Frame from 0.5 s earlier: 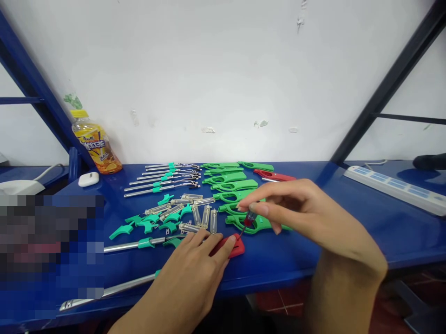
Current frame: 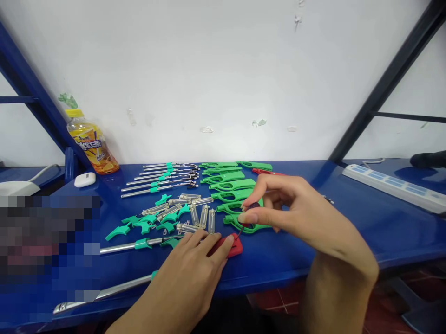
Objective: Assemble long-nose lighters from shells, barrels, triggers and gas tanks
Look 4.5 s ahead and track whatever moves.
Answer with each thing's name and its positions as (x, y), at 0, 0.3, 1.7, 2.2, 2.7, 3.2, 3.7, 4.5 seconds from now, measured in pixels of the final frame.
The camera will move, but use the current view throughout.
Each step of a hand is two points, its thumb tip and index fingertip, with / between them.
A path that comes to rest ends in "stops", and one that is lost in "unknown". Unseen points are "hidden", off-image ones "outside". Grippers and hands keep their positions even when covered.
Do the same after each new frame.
assembled red long-nose lighter: (227, 246) (227, 246) (182, 227) (226, 245) (242, 227) (216, 223) (211, 225) (211, 223)
right hand: (233, 219)/(250, 215) (232, 217)/(259, 209) (213, 295)/(218, 277) (223, 201)/(220, 211) (244, 173)/(254, 190) (216, 192)/(229, 205) (212, 195)/(232, 218) (213, 195)/(229, 215)

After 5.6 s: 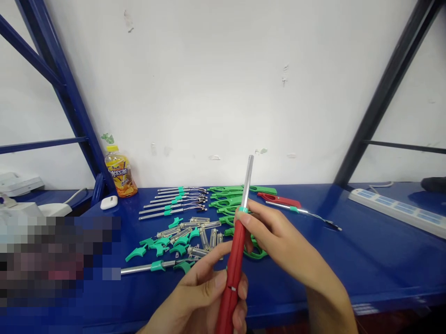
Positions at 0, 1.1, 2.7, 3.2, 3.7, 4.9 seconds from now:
assembled red long-nose lighter: (237, 252) (234, 257) hidden (358, 246) stops
left hand: (228, 271)/(240, 241) (234, 286)/(247, 245) (248, 284)/(250, 305) (241, 296)/(253, 315) (234, 292)/(258, 325) (253, 297)/(251, 323)

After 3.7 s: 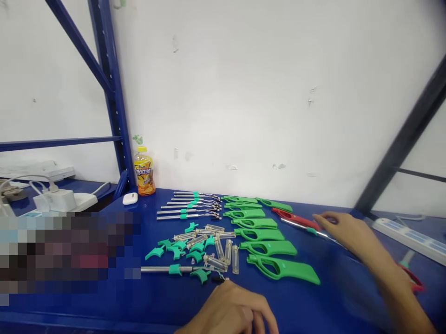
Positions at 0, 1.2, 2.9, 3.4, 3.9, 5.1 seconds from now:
red lighter shell base half: (298, 222) hidden (235, 307) stops
red lighter shell cover half: (298, 218) hidden hidden hidden hidden (335, 238)
metal barrel with teal collar and wires: (311, 230) (311, 230) (311, 230) (311, 230) (311, 230) (228, 267)
left hand: (261, 311)/outside (274, 321)/outside (185, 331)/(208, 314) (193, 330)/(202, 315) (188, 327)/(209, 310) (216, 280)/(241, 250)

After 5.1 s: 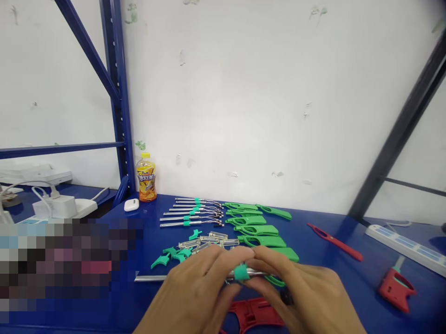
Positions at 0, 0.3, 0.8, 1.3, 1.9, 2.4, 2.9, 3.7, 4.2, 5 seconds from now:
red lighter shell base half: (252, 314) (252, 314) (252, 314) (252, 314) (252, 314) (252, 314) (252, 314) (252, 314) (252, 314) (230, 306)
metal barrel with teal collar and wires: (241, 273) (226, 263) (232, 277) (234, 275) (191, 298) (183, 292) (188, 286) (185, 308) (191, 316) (209, 301)
left hand: (228, 287)/(251, 256) (211, 268)/(235, 252) (218, 277)/(238, 280) (217, 286)/(246, 270) (185, 305)/(199, 305) (173, 298)/(186, 295) (181, 295)/(190, 296) (175, 313)/(189, 315) (167, 317)/(184, 322) (189, 306)/(209, 308)
right hand: (252, 281)/(243, 256) (257, 277)/(249, 247) (261, 286)/(254, 280) (267, 276)/(258, 270) (267, 271)/(258, 262) (253, 292)/(251, 269) (245, 279)/(241, 281) (242, 315)/(254, 326) (242, 324)/(253, 332) (248, 307)/(243, 310)

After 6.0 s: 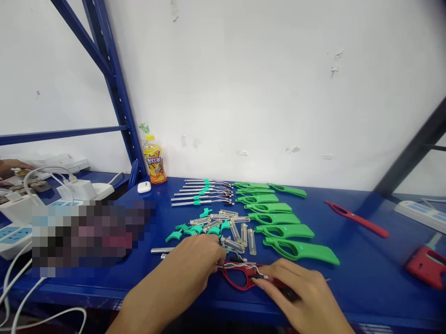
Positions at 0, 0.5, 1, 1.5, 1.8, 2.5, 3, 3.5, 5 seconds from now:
red lighter shell base half: (247, 274) (247, 273) (247, 273) (252, 274) (258, 276) (262, 278) (260, 277) (262, 283) (265, 284)
metal barrel with teal collar and wires: (224, 265) (223, 265) (221, 263) (225, 265) (228, 269) (209, 268) (207, 268) (227, 273) hidden
green lighter trigger: (222, 255) (222, 255) (222, 255) (222, 255) (222, 255) (222, 255) (222, 255) (243, 267) (251, 272)
left hand: (208, 260)/(214, 277) (211, 263)/(218, 274) (210, 264)/(220, 268) (216, 266)/(230, 269) (222, 273)/(235, 278) (222, 249)/(226, 258) (214, 250)/(213, 254) (231, 261)/(228, 269) (239, 269)/(234, 279)
right hand: (259, 279)/(256, 280) (258, 277)/(253, 280) (258, 277)/(253, 281) (263, 275)/(259, 280) (269, 281)/(264, 285) (269, 279)/(264, 284) (269, 279)/(265, 285) (271, 274)/(271, 284) (268, 275)/(270, 284)

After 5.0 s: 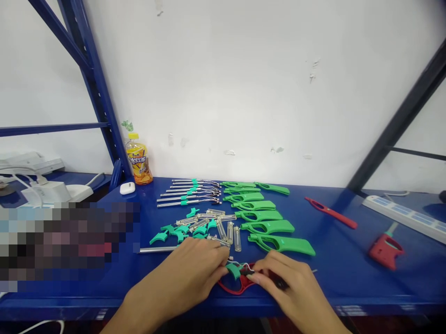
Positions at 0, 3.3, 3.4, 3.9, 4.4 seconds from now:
left hand: (223, 268)/(217, 278) (228, 278)/(229, 283) (223, 281)/(228, 282) (219, 276)/(228, 284) (234, 282)/(231, 288)
right hand: (251, 271)/(253, 280) (249, 275)/(245, 276) (249, 275)/(243, 276) (249, 274)/(244, 279) (251, 274)/(246, 281)

